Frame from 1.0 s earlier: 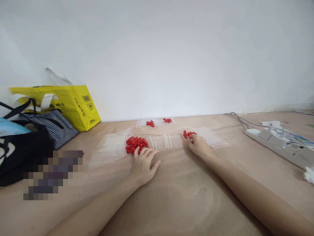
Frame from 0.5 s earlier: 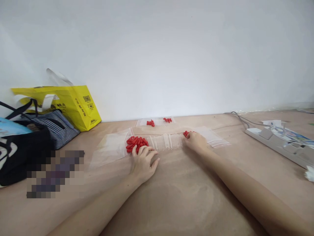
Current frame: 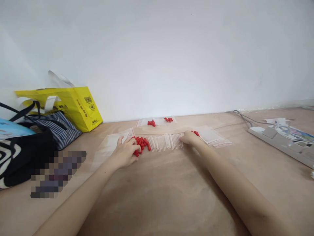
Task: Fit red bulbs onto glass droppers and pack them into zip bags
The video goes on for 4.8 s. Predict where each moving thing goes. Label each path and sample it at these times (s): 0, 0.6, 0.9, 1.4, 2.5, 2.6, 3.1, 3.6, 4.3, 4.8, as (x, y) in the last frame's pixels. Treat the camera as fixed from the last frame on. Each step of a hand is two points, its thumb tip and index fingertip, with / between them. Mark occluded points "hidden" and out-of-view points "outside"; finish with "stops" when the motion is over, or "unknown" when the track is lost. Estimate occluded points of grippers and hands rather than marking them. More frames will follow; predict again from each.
red rubber bulb: (137, 152) (137, 153) (156, 160) (162, 161) (161, 158) (162, 159) (163, 163) (163, 158) (162, 162) (161, 161)
glass dropper tube: hidden (179, 149) (176, 157) (175, 158) (170, 158) (170, 159) (170, 163) (171, 157) stops
left hand: (136, 156)/(139, 153) (136, 150)/(138, 153) (154, 159)/(156, 161) (162, 162)/(163, 159) (161, 157)/(163, 159) (162, 158)/(164, 160) (165, 162)/(166, 163) (164, 160)/(165, 156) (166, 161)/(165, 163) (165, 160)/(164, 162)

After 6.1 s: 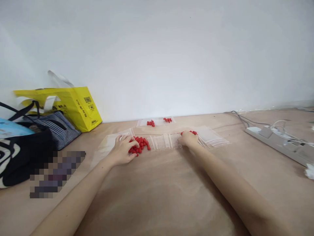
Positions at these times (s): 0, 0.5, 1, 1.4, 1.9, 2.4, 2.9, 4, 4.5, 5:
red rubber bulb: (133, 150) (135, 152) (157, 162) (157, 160) (159, 157) (160, 159) (162, 161) (160, 161) (163, 153) (181, 135)
glass dropper tube: (180, 142) (180, 142) (173, 157) (173, 156) (168, 158) (167, 159) (168, 160) (169, 162) (171, 155) (184, 140)
left hand: (135, 154)/(139, 149) (136, 153)/(138, 155) (159, 163)/(159, 163) (159, 160)/(160, 161) (160, 159)/(161, 159) (161, 159)/(162, 161) (163, 162)/(163, 164) (163, 163)/(163, 164) (160, 160)/(160, 153) (143, 152)/(143, 148)
right hand: (183, 140)/(183, 140) (182, 139)/(182, 141) (177, 158)/(178, 159) (176, 160)/(173, 158) (173, 160)/(169, 160) (174, 161)/(165, 160) (175, 161)/(168, 164) (171, 162)/(166, 163) (176, 155)/(173, 157) (184, 139)/(184, 139)

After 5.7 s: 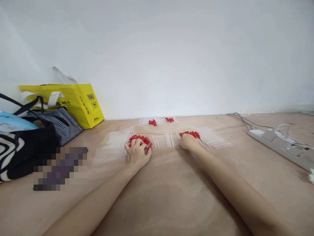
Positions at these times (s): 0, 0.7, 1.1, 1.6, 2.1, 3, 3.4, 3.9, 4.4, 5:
red rubber bulb: (149, 147) (154, 162) (157, 161) (158, 158) (159, 158) (160, 163) (160, 163) (160, 163) (163, 155) (182, 134)
glass dropper tube: (180, 142) (173, 158) (171, 159) (169, 157) (166, 159) (166, 162) (167, 163) (168, 162) (172, 156) (184, 140)
left hand: (149, 149)/(147, 150) (156, 163)/(157, 161) (157, 160)/(160, 161) (158, 158)/(159, 159) (158, 159)/(160, 160) (160, 162)/(162, 165) (162, 163)/(163, 165) (163, 163)/(163, 164) (161, 162)/(161, 155) (154, 155)/(154, 153)
right hand: (183, 141)/(182, 141) (179, 158)/(180, 158) (174, 158)/(174, 160) (175, 158)/(172, 159) (172, 162)/(165, 160) (177, 164)/(168, 165) (176, 164)/(167, 165) (175, 163)/(167, 165) (177, 156)/(175, 157) (186, 138)/(188, 139)

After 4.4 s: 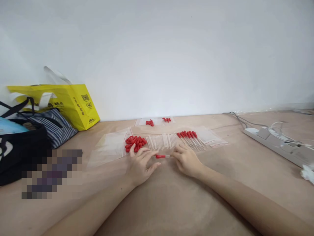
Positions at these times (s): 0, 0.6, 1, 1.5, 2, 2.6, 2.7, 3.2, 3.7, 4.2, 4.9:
red rubber bulb: (160, 156) (179, 134) stops
glass dropper tube: (169, 156) (182, 140) stops
red rubber bulb: hidden hidden (136, 149) (137, 147) (156, 162) (173, 170) (173, 170) (179, 169) (163, 167) (157, 162) (157, 156)
glass dropper tube: hidden hidden hidden (176, 141) (170, 158) (170, 158) (170, 159) (175, 149) (174, 150) (172, 153) (165, 155)
left hand: (158, 162)/(158, 156) (151, 156)/(152, 154) (141, 149)/(137, 146) (141, 145)/(139, 143) (155, 161)/(158, 161) (166, 174)/(162, 162) (171, 176)/(164, 164) (182, 174)/(180, 168) (161, 164)/(160, 167) (159, 163)/(159, 158) (156, 158)/(159, 156)
right hand: (174, 156)/(172, 157) (184, 138)/(186, 138) (177, 138)/(180, 139) (176, 139)/(178, 139) (177, 159)/(180, 161) (174, 161)/(176, 158) (173, 159)/(176, 159) (179, 150)/(181, 153) (178, 151)/(175, 152) (176, 154)/(173, 156) (169, 158)/(165, 157)

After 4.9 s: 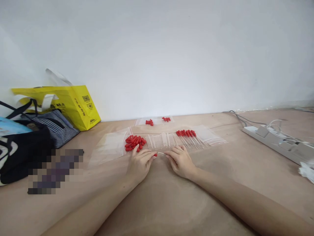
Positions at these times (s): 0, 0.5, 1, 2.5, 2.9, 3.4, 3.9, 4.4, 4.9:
red rubber bulb: (155, 155) (155, 157) (157, 160) (157, 162) (161, 150) (176, 133) stops
glass dropper tube: (164, 153) (162, 158) (163, 160) (165, 162) (170, 152) (178, 139) stops
red rubber bulb: hidden hidden hidden hidden hidden hidden (136, 149) (137, 150) (153, 163)
glass dropper tube: hidden hidden hidden hidden hidden hidden hidden (173, 141) (170, 150)
left hand: (155, 157)/(158, 155) (155, 157)/(159, 157) (159, 160)/(161, 162) (160, 163)/(162, 163) (155, 156)/(156, 148) (146, 152)/(147, 147) (141, 151)/(137, 149) (138, 150)/(136, 152) (150, 164)/(151, 164)
right hand: (168, 157)/(163, 156) (167, 161)/(162, 159) (169, 162)/(163, 162) (168, 162)/(168, 167) (173, 153)/(172, 154) (180, 138)/(180, 137) (177, 138)/(178, 140) (176, 140)/(176, 140) (176, 151)/(177, 152)

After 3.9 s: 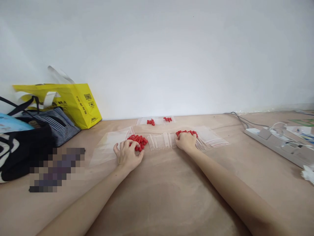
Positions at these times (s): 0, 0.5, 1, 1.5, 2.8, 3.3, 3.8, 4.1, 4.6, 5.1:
red rubber bulb: (138, 149) (138, 150) (155, 163) (158, 162) (158, 159) (160, 163) (160, 163) (159, 160) (159, 164) (159, 160)
glass dropper tube: hidden (174, 141) (172, 150) (170, 161) (165, 159) (166, 162) (166, 163) (166, 160) (166, 164) (166, 159)
left hand: (142, 150)/(139, 148) (140, 149)/(138, 151) (152, 164)/(153, 164) (158, 163)/(161, 162) (159, 159)/(161, 160) (161, 161)/(163, 164) (162, 162)/(163, 163) (159, 161)/(162, 159) (161, 163)/(163, 165) (160, 159)/(162, 159)
right hand: (179, 138)/(180, 140) (177, 141)/(178, 141) (178, 151)/(179, 152) (174, 161)/(176, 158) (170, 162)/(165, 159) (171, 164)/(164, 163) (168, 164)/(165, 165) (168, 161)/(168, 160) (168, 164)/(169, 167) (167, 161)/(166, 164)

